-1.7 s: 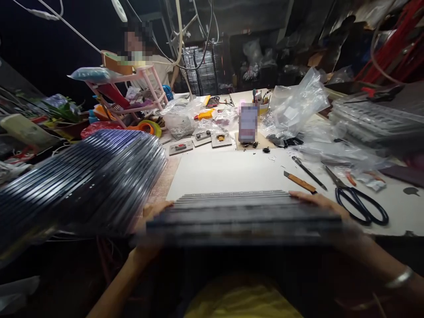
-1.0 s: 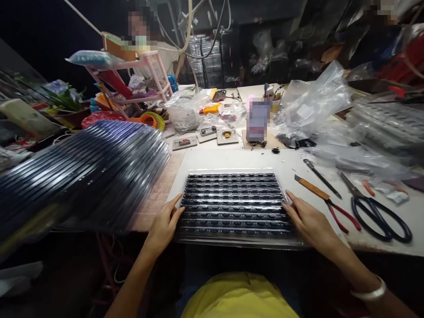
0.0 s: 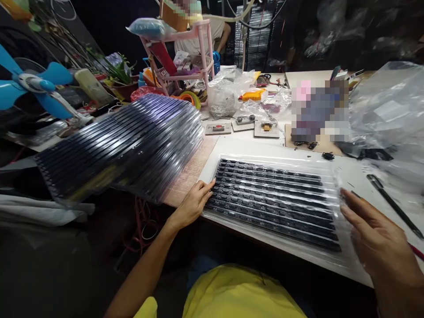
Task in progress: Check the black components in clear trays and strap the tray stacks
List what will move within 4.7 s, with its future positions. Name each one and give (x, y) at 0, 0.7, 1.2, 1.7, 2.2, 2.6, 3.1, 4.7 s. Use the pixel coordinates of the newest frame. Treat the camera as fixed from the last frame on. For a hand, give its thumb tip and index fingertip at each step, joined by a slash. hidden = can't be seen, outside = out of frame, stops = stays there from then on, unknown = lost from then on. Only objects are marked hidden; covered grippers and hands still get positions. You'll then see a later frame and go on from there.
clear tray of black components: (268, 200) (264, 197) (267, 197) (267, 193) (270, 200) (270, 200) (270, 201) (290, 191)
clear ribbed plastic tray lid: (273, 194) (335, 188) (385, 182) (360, 158) (326, 177) (280, 184) (273, 199) (293, 186)
left hand: (212, 192)/(218, 179) (205, 188)/(207, 180) (212, 187)/(211, 176) (216, 187)/(211, 175) (203, 169)/(214, 169) (207, 188)/(209, 177) (207, 199)/(209, 191) (204, 175)/(207, 169)

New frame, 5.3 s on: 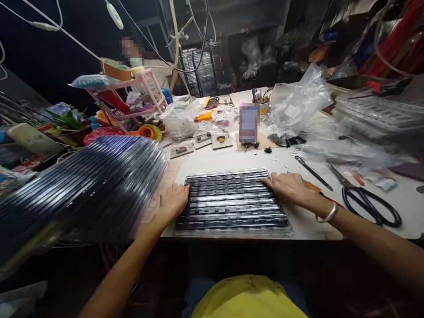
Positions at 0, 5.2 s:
left hand: (189, 186)/(186, 193) outside/(59, 317)

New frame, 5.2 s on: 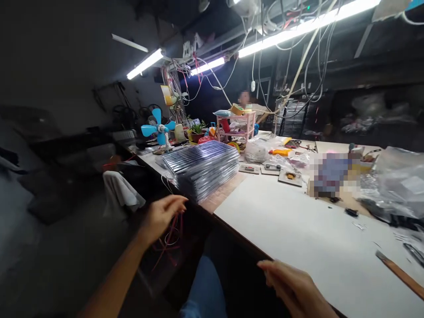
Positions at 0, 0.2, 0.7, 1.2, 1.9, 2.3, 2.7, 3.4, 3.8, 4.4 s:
clear tray of black components: (195, 157) (195, 157) (191, 158) (212, 210) (278, 224) (280, 222) (279, 215) (279, 222) stops
clear ribbed plastic tray lid: hidden hidden (192, 158) (213, 210) (278, 223) (280, 222) (279, 204) (209, 154) stops
left hand: (183, 201)/(187, 201) (157, 171)/(154, 166) (167, 163)/(167, 157) (186, 190)/(190, 184) (237, 205)/(237, 200) (240, 200)/(241, 198) (238, 190)/(237, 182) (220, 162)/(218, 152) (247, 202)/(252, 200) (260, 219)/(264, 214)

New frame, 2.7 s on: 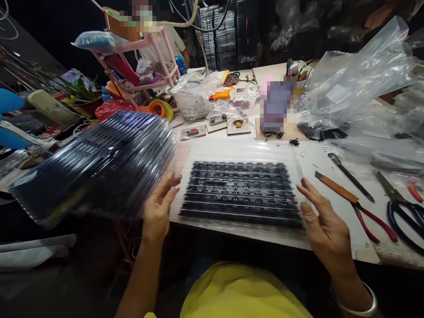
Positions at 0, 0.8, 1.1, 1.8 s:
clear ribbed plastic tray lid: (235, 181) (86, 154) (83, 151) (83, 151)
left hand: (178, 189)/(173, 174) (112, 165)/(97, 145) (198, 194)/(204, 186) (219, 209)/(223, 196)
right hand: (301, 207)/(297, 186) (302, 210)/(298, 196) stops

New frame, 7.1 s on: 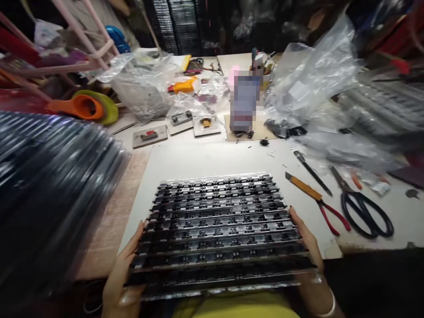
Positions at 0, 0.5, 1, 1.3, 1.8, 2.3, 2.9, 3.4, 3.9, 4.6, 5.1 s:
clear tray of black components: (217, 231) (219, 232) (214, 226) (214, 225) (218, 227) (217, 222) (218, 222) (223, 225) (222, 221) (220, 220) (212, 216)
right hand: (287, 207)/(278, 206) (288, 205)/(269, 201) (285, 205)/(267, 197) (287, 205)/(268, 198) (288, 207)/(268, 198) (285, 207)/(271, 201) (287, 208)/(280, 204) unknown

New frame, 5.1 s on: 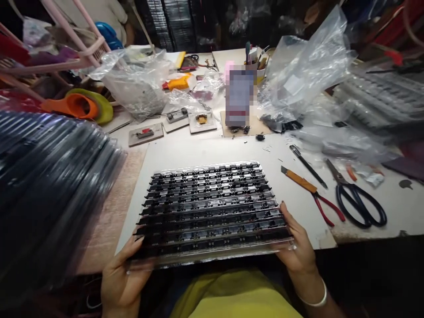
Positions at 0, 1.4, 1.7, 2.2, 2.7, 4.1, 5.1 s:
clear tray of black components: (209, 210) (210, 203) (212, 201) (215, 202) (218, 205) (216, 203) (210, 196)
left hand: (144, 239)/(140, 214) (129, 244)/(128, 221) (140, 241)/(137, 218) (141, 241)/(138, 216) (145, 240)/(140, 215) (147, 238)/(146, 214) (126, 232)/(140, 210)
right hand: (279, 203)/(265, 199) (281, 204)/(271, 192) (283, 204)/(273, 194) (282, 206)/(274, 197) (283, 204)/(275, 199) (287, 204)/(277, 197) (285, 205)/(271, 196)

